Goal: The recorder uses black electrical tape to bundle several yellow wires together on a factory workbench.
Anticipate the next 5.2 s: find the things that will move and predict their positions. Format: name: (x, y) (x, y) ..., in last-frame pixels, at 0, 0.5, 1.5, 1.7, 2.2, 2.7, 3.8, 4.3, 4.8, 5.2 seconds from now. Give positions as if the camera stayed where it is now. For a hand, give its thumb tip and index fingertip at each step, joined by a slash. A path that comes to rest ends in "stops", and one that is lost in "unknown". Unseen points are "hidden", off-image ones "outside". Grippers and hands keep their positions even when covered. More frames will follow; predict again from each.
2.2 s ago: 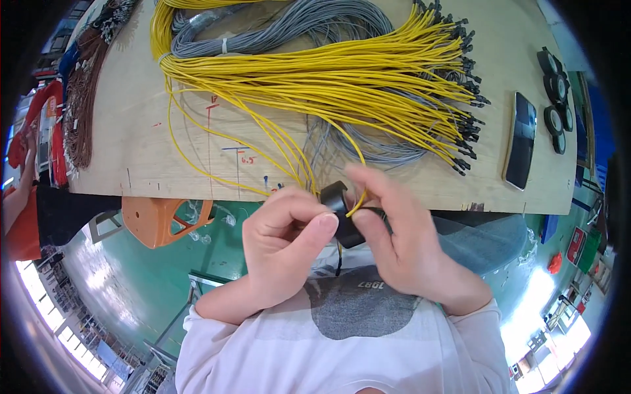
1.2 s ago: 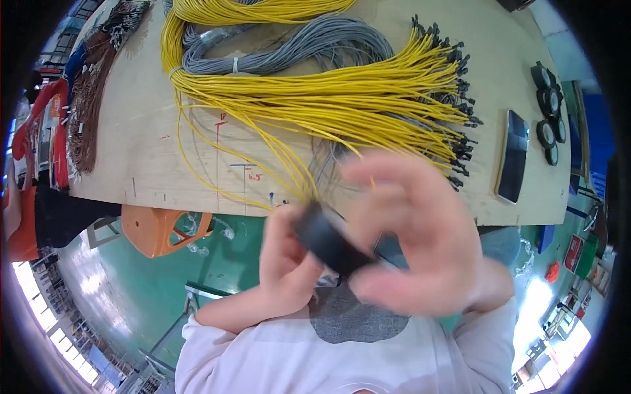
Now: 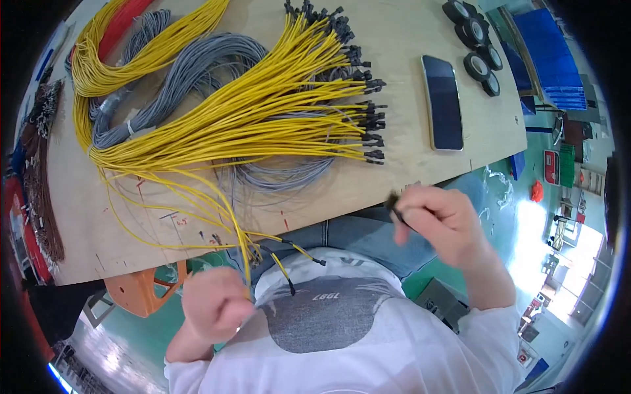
black electrical tape roll: (396, 209) (395, 181) (277, 171) (369, 116) (273, 203) (254, 203) (265, 199) (265, 194) (287, 245) (300, 254)
yellow and gray wire pair: hidden (338, 174) (254, 167) (283, 191) (249, 182) (236, 174) (237, 176) (244, 167) (272, 177) (267, 186)
left hand: (259, 302)/(243, 300) (285, 271)/(274, 261) (260, 258)/(263, 205) (298, 259)/(300, 228) (288, 284)/(302, 268) (157, 236)/(209, 203) (216, 270)/(212, 218) (241, 262)/(240, 248) (262, 250)/(265, 244) (267, 261)/(271, 250)
right hand: (407, 221)/(401, 219) (381, 208)/(383, 198) (281, 212)/(274, 203) (368, 150)/(373, 123) (305, 248)/(290, 234) (274, 241)/(252, 240) (278, 237)/(264, 236) (268, 240)/(266, 236) (304, 253)/(288, 247) (286, 255)/(266, 240)

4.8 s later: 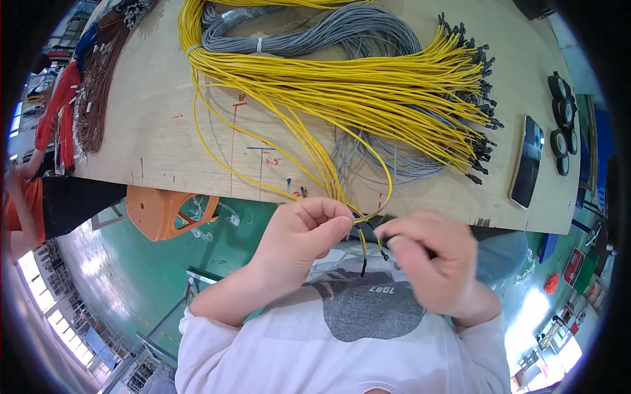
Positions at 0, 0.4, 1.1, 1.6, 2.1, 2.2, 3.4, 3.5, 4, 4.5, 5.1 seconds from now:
black electrical tape roll: (386, 229) (390, 242) (336, 211) (314, 195) (420, 283) (437, 255) (497, 174) (485, 171) (488, 181) (498, 174) (487, 177)
yellow and gray wire pair: (380, 160) (378, 166) (365, 156) (349, 139) (382, 178) (385, 172) (278, 147) (274, 157) hidden hidden hidden
yellow and gray wire pair: hidden hidden hidden hidden hidden hidden hidden hidden hidden (457, 150) (402, 134)
left hand: (348, 225)/(350, 221) (353, 238)/(359, 228) (326, 234)/(322, 229) (332, 239)/(336, 237) (402, 247)/(431, 231) (401, 217)/(427, 227) (257, 223)/(263, 207) (259, 228)/(243, 194) (314, 255)/(328, 225) (454, 170)/(465, 157) (434, 191)/(433, 178)
right hand: (398, 243)/(390, 231) (373, 238)/(365, 217) (363, 228)/(365, 221) (313, 202)/(318, 179) (442, 301)/(434, 247) (453, 270)/(447, 241) (477, 191)/(487, 175) (467, 185)/(476, 172) (475, 187)/(484, 174) (483, 176)/(491, 164) (466, 183)/(481, 161)

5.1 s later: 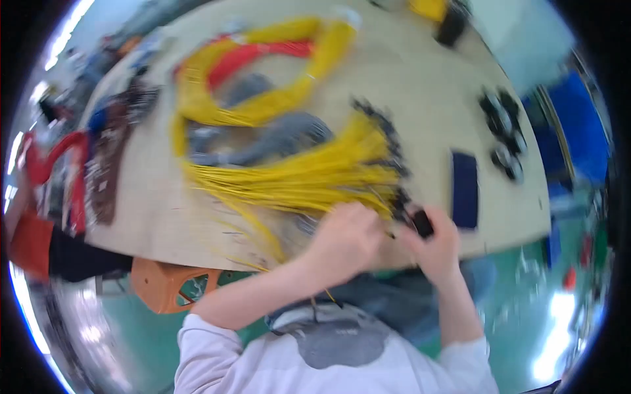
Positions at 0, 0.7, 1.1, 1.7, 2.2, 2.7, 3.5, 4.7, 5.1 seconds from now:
black electrical tape roll: (421, 222) (472, 193) (308, 243) (305, 242) (311, 239) (313, 255) (306, 236) hidden (322, 284)
yellow and gray wire pair: (340, 207) (299, 234) (278, 222) (284, 222) (293, 220) (283, 224) (289, 222) (313, 230) (306, 230)
left hand: (375, 245)/(373, 235) (373, 283)/(365, 280) (291, 271)/(294, 258) (253, 248)/(296, 242) (284, 281)/(286, 241) (269, 293)/(269, 245) (267, 284)/(269, 244) (306, 286)/(307, 281) (303, 287)/(301, 284)
right hand: (402, 232)/(412, 210) (461, 204)/(470, 190) (308, 270)/(307, 242) (310, 275)/(296, 259) (315, 272)/(303, 253) (310, 277)/(298, 256) (322, 269)/(306, 250) (318, 287)/(309, 272) (308, 288)/(299, 263)

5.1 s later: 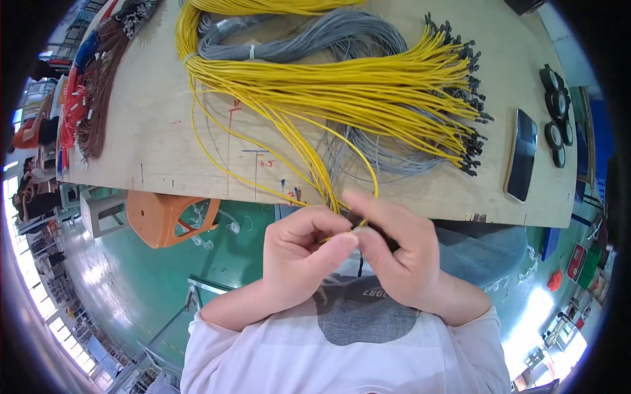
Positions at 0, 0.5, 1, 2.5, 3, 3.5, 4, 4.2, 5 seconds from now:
black electrical tape roll: (380, 236) (325, 177) hidden (414, 259) (479, 150) (487, 148) (442, 168) (419, 146) (356, 158)
yellow and gray wire pair: (363, 158) (343, 123) (279, 150) (296, 140) (310, 156) (335, 159) (369, 162) hidden hidden
yellow and gray wire pair: hidden hidden hidden hidden hidden (445, 155) (380, 163) (389, 169) (336, 138)
left hand: (351, 236)/(348, 232) (321, 207)/(308, 198) (341, 200)/(331, 193) (314, 188)/(313, 202) (252, 215)/(256, 205) (306, 239)/(314, 221) (408, 222)/(411, 205) (392, 208)/(398, 199) (302, 170)/(343, 157)
right hand: (358, 238)/(352, 204) (352, 202)/(351, 193) (312, 179)/(308, 155) (424, 264)/(425, 268) (465, 172)/(474, 158) (485, 169)/(494, 157) (434, 222)/(457, 187) (415, 208)/(427, 172) (368, 196)/(370, 170)

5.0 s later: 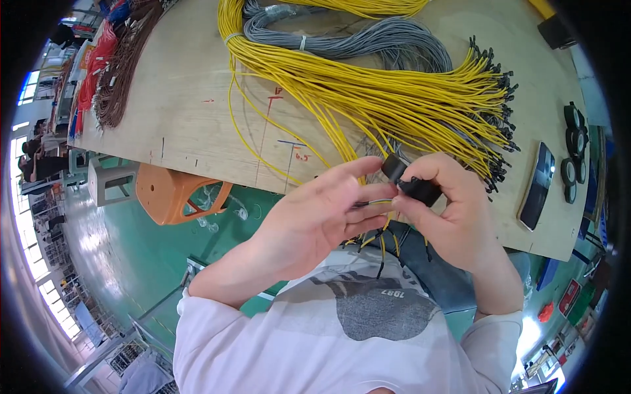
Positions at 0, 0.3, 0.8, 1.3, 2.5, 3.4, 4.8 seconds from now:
black electrical tape roll: (396, 168) (403, 169) (402, 168) (432, 159) (371, 212) (346, 173) (423, 247)
yellow and gray wire pair: (380, 146) (388, 156) (389, 153) (392, 155) (395, 158) (361, 131) (381, 162)
left hand: (346, 173)/(381, 165) (366, 204)/(368, 161) (362, 215)/(373, 175) (376, 215)/(374, 211) (365, 217)/(360, 219) (371, 229)/(368, 229) (422, 224)/(411, 236)
right hand: (401, 207)/(408, 183) (412, 208)/(416, 184) (415, 205)/(417, 182) (416, 212)/(421, 189) (385, 224)/(385, 196) (345, 199)/(342, 164) (422, 247)/(418, 246)

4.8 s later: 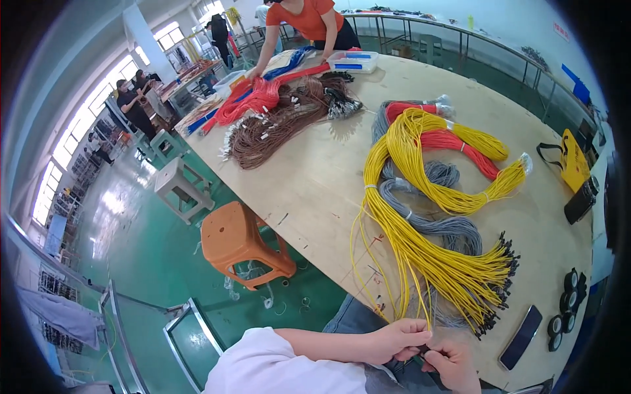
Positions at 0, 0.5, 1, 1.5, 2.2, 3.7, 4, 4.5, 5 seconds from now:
black electrical tape roll: (426, 353) (473, 337) (434, 330) (439, 306) (426, 297) (428, 293) (435, 295) (437, 294) hidden
yellow and gray wire pair: (420, 294) (398, 283) (407, 304) hidden hidden hidden hidden hidden hidden
yellow and gray wire pair: hidden (426, 314) (420, 307) (433, 300) (426, 278) (421, 293) stops
left hand: (432, 333)/(422, 341) (360, 304)/(367, 296) (388, 324)/(396, 317) (421, 351)/(424, 337) (390, 290)/(401, 304) (384, 310)/(392, 296) (388, 298)/(398, 298) (392, 306)/(398, 300) (394, 306)/(403, 299)
right hand: (426, 352)/(423, 353) (467, 349)/(471, 346) (415, 344)/(421, 334) (421, 327)/(436, 315) (413, 327)/(418, 310) (419, 319)/(424, 305) (422, 322)/(429, 310) (422, 320)/(431, 309) unknown

